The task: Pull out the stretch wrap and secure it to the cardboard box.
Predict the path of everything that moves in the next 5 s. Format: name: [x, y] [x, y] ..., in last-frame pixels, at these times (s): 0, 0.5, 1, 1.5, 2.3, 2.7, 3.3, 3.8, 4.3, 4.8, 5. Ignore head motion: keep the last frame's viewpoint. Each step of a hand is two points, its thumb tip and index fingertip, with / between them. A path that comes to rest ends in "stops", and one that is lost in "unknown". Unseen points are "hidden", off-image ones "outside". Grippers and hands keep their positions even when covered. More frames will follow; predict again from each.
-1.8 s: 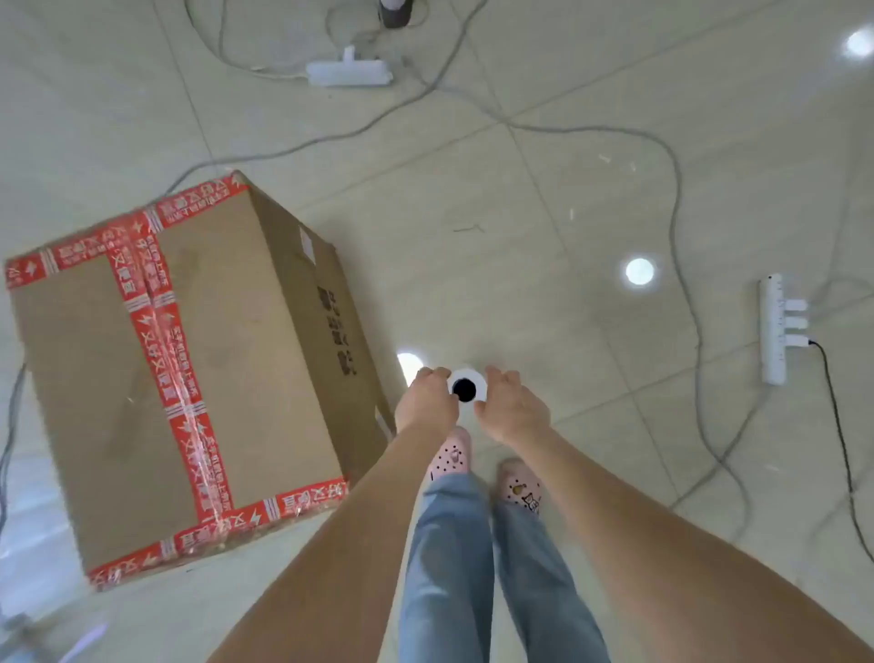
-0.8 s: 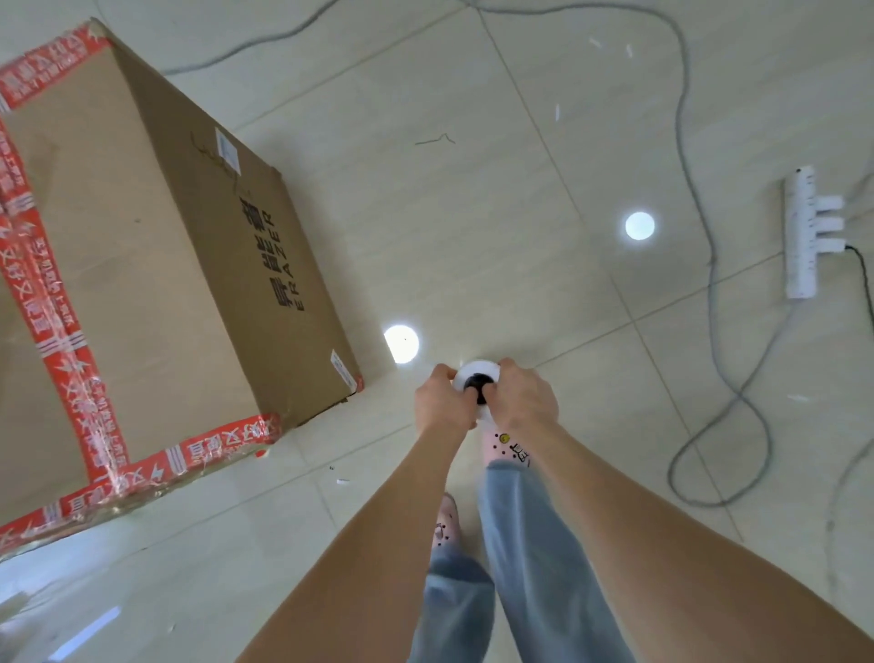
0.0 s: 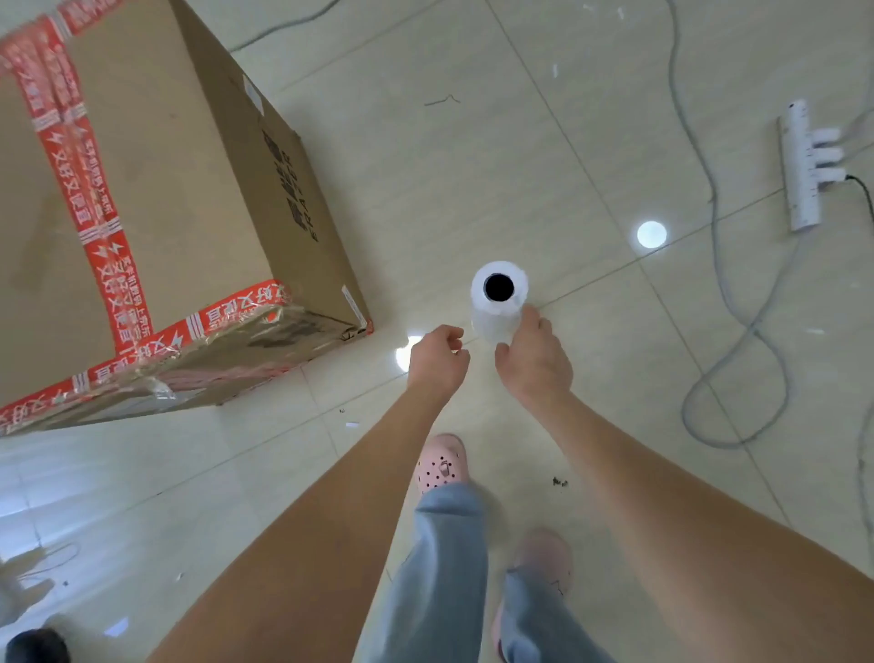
white roll of stretch wrap: [498, 299] [498, 299] [493, 305] [488, 321] [484, 337] [476, 331] [468, 318] [467, 320] [484, 326] stops
left hand: [456, 350]/[457, 329] [459, 360]/[450, 334] [450, 302]/[467, 278] [456, 306]/[469, 289] [427, 308]/[431, 309] [383, 305]/[390, 302] [388, 308]/[384, 305] [354, 310]/[356, 322] [341, 307]/[342, 319] [349, 305]/[356, 310] [398, 304]/[391, 299]
right hand: [510, 342]/[526, 309] [488, 359]/[533, 333] [479, 314]/[524, 292] [504, 323]/[504, 325] [473, 314]/[519, 283] [459, 309]/[480, 263] [455, 291]/[464, 265] [447, 295]/[479, 257] [452, 298]/[489, 260] [468, 309]/[500, 263] [466, 308]/[501, 263]

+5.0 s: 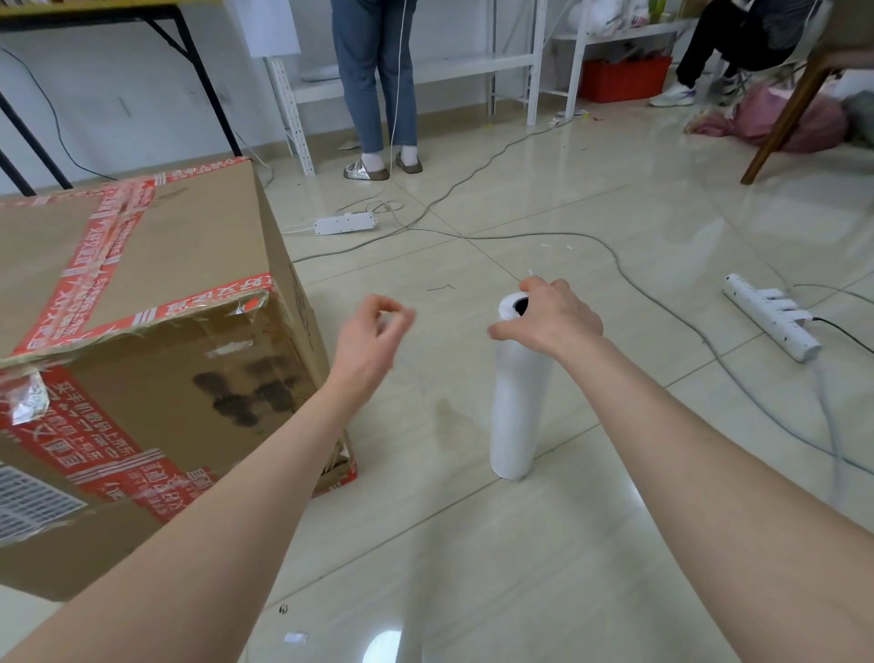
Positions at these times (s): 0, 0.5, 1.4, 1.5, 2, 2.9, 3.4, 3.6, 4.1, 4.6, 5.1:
white roll of stretch wrap: [519, 390] [524, 390] [522, 381] [522, 381] [522, 381] [506, 391] [486, 406] [485, 406] [492, 390] stops
left hand: [410, 307]/[401, 312] [380, 329]/[377, 346] [331, 406]/[323, 403] [316, 403]/[307, 407] [268, 396]/[259, 410] [407, 322]/[408, 331] [366, 330]/[368, 343] [351, 331]/[350, 345] [219, 407]/[220, 413] [174, 349]/[185, 352] [192, 353]/[185, 355]
right hand: [490, 328]/[524, 289] [517, 336]/[506, 286] [367, 370]/[368, 371] [363, 367]/[367, 370] [334, 360]/[344, 371] [485, 339]/[505, 295] [462, 361]/[493, 304] [424, 341]/[452, 274] [297, 377]/[310, 387] [264, 344]/[279, 347] [306, 329]/[318, 332]

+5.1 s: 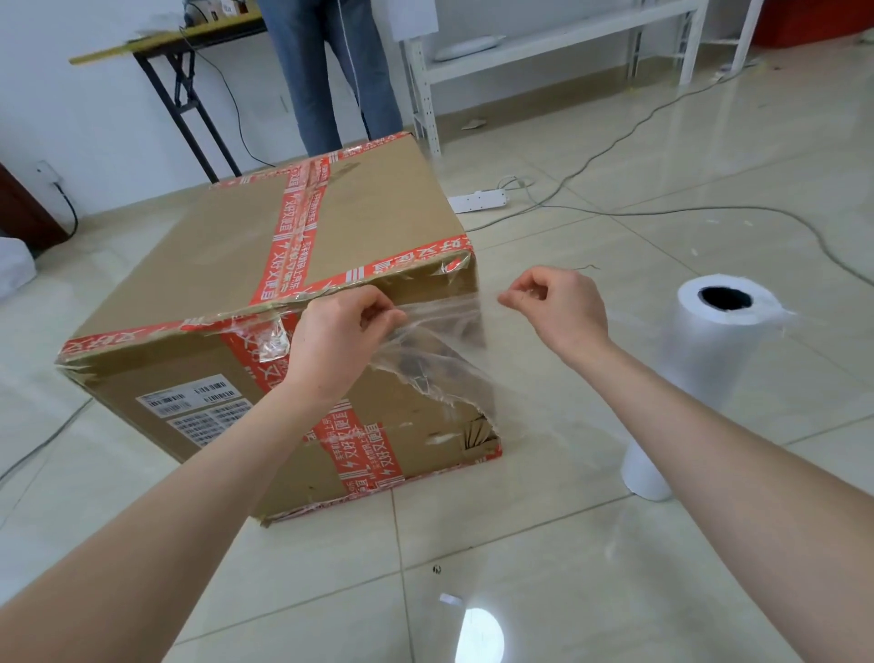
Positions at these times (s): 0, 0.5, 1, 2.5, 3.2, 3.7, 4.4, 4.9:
left hand: [399, 311]/[391, 313] [354, 304]/[344, 305] [427, 336]/[469, 309] [424, 369]/[475, 339] [410, 379]/[459, 350] [428, 446]/[476, 423] [429, 466]/[475, 444] [426, 472]/[477, 447]
right hand: [497, 295]/[509, 299] [483, 276]/[495, 285] [492, 278]/[505, 285] [427, 518]/[433, 509] [389, 521]/[398, 509] [423, 534]/[424, 509] [495, 506]/[521, 475] [502, 508]/[524, 472]

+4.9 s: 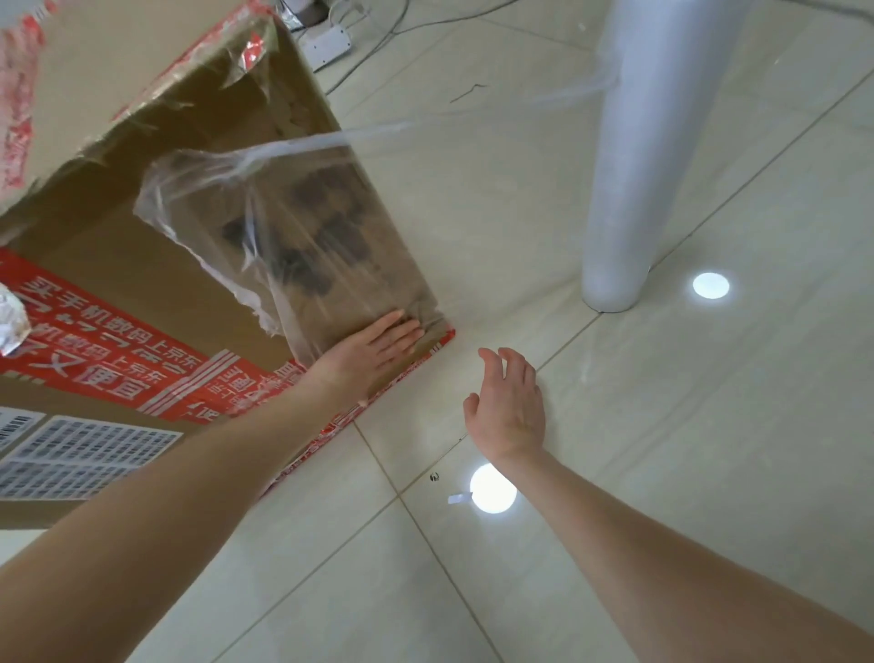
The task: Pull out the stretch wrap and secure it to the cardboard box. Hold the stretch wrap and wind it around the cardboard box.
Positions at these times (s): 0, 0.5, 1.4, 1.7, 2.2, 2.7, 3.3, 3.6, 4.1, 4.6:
white roll of stretch wrap: [650, 139] [650, 139] [650, 139] [650, 139] [650, 139] [650, 139] [663, 170] [670, 221] [582, 154] [438, 140]
left hand: [381, 390]/[426, 337] [377, 385]/[426, 350] [354, 222]/[388, 145] [352, 205]/[381, 96] [316, 170]/[376, 92] outside outside outside/[619, 2] outside outside/[378, 13]
right hand: [478, 388]/[488, 342] [480, 386]/[489, 341] [465, 326]/[469, 270] [448, 261]/[451, 196] [437, 162]/[439, 84] outside outside outside outside outside

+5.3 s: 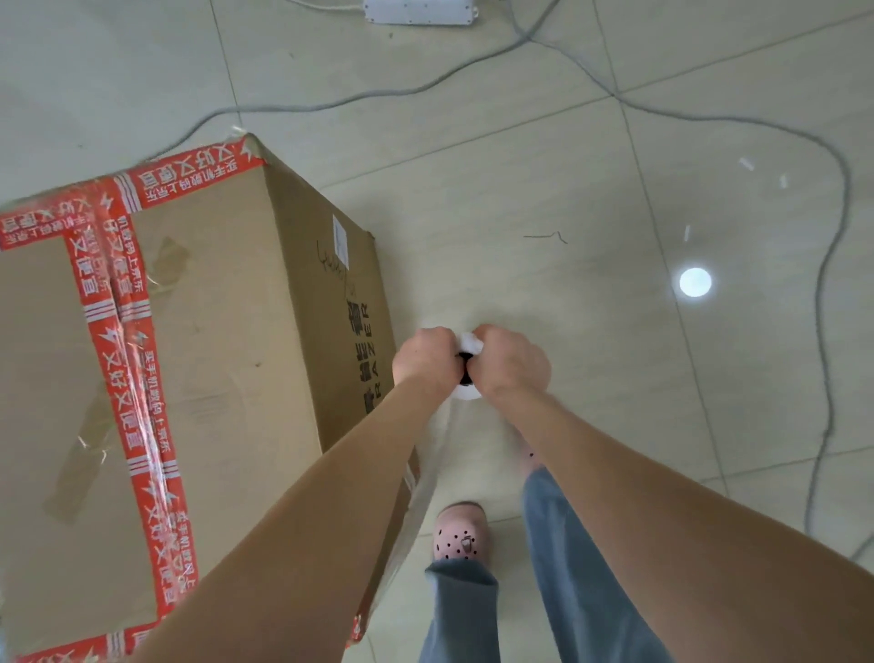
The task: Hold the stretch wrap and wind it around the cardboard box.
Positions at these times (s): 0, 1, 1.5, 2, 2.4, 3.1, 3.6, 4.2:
white roll of stretch wrap: [466, 366] [438, 287] [447, 284] [428, 250] [432, 235] [424, 206] [377, 185] [326, 180]
left hand: [444, 355]/[447, 362] [419, 259]/[414, 266] [412, 239]/[425, 238] [396, 202]/[386, 204] [393, 176]/[386, 175] [373, 126]/[370, 121] [317, 104]/[325, 113] [263, 97]/[267, 111]
right hand: [484, 356]/[477, 349] [445, 255]/[471, 249] [441, 240]/[434, 240] [426, 186]/[429, 174] [426, 171]/[430, 156] [400, 117]/[396, 108] [337, 98]/[348, 87] [280, 73]/[281, 74]

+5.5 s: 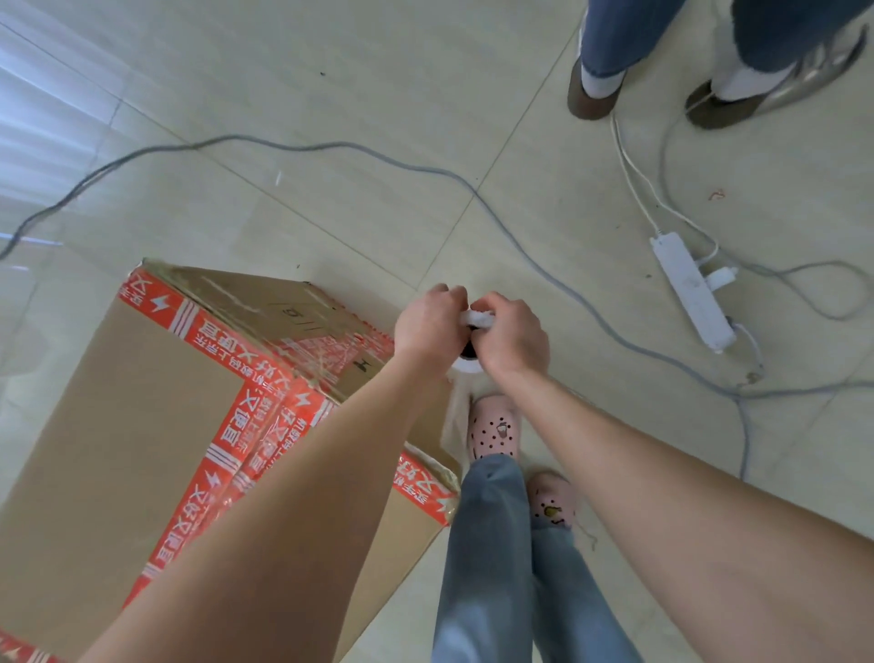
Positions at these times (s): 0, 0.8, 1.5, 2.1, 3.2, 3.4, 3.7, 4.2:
white roll of stretch wrap: [470, 340] [423, 286] [382, 240] [322, 216] [238, 209] [205, 205] [199, 227] [144, 235]
left hand: [458, 314]/[457, 307] [403, 267]/[408, 261] [360, 229]/[358, 222] [312, 222]/[296, 224] [220, 214]/[220, 215] [195, 215]/[196, 228] [182, 229]/[186, 226] [142, 253]/[130, 251]
right hand: [483, 323]/[471, 310] [434, 270]/[419, 261] [385, 218]/[368, 215] [327, 205]/[325, 189] [235, 196]/[226, 190] [201, 183]/[194, 176] [186, 212]/[191, 203] [137, 225]/[157, 204]

